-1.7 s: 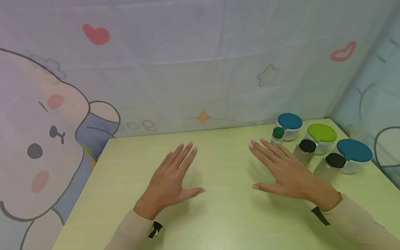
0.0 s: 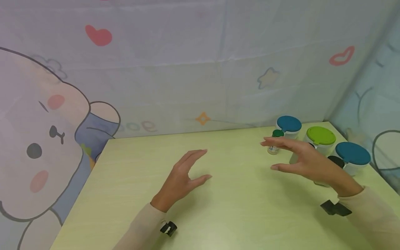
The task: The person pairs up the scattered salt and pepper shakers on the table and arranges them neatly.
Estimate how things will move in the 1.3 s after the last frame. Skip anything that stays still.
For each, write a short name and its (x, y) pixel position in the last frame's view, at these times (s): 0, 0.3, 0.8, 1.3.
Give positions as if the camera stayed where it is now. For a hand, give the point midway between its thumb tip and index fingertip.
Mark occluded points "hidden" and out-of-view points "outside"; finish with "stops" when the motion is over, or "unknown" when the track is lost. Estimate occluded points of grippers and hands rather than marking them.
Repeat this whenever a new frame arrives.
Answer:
right hand: (264, 153) (269, 149) (278, 142) (283, 139)

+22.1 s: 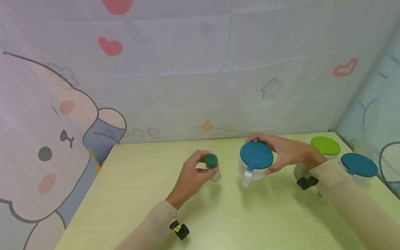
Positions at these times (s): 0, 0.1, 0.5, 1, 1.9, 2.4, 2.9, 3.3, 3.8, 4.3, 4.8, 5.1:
small shaker with green cap: (213, 167) (212, 167) (208, 170) (203, 172) (194, 177) (185, 180) (180, 183) (177, 183) (175, 185) (172, 186) (169, 189) (167, 190)
seasoning pot with blue lid and white handle: (256, 161) (254, 162) (251, 165) (244, 168) (230, 175) (223, 179) (215, 182) (211, 184) (205, 185) (200, 187) (196, 188) (194, 186)
left hand: (214, 161) (213, 162) (210, 164) (204, 166) (196, 171) (188, 173) (183, 176) (180, 177) (177, 178) (175, 179) (173, 181) (171, 182)
right hand: (250, 156) (249, 157) (246, 160) (239, 163) (226, 170) unknown

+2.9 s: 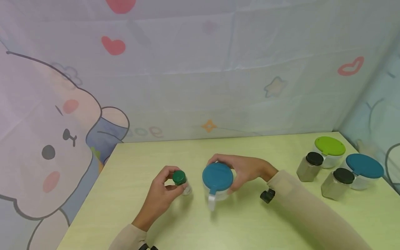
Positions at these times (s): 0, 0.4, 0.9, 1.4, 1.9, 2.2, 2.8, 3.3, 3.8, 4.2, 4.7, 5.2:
small shaker with green cap: (182, 183) (179, 183) (177, 184) (174, 185) (171, 188) (169, 190) (166, 192) (162, 194) (160, 195) (159, 195) (157, 197) (156, 198)
seasoning pot with blue lid and white handle: (217, 182) (213, 184) (207, 184) (202, 187) (198, 187) (196, 186) (192, 185) (189, 185) (186, 186) (185, 185) (181, 185) (179, 183)
left hand: (185, 175) (182, 177) (179, 177) (177, 178) (174, 180) (173, 182) (168, 184) (165, 185) (163, 186) (162, 187) (160, 188) (159, 188)
right hand: (215, 176) (210, 177) (205, 178) (200, 180) (196, 180) (195, 180) (191, 178) (188, 178) (185, 179) (183, 179) (179, 179) (178, 176)

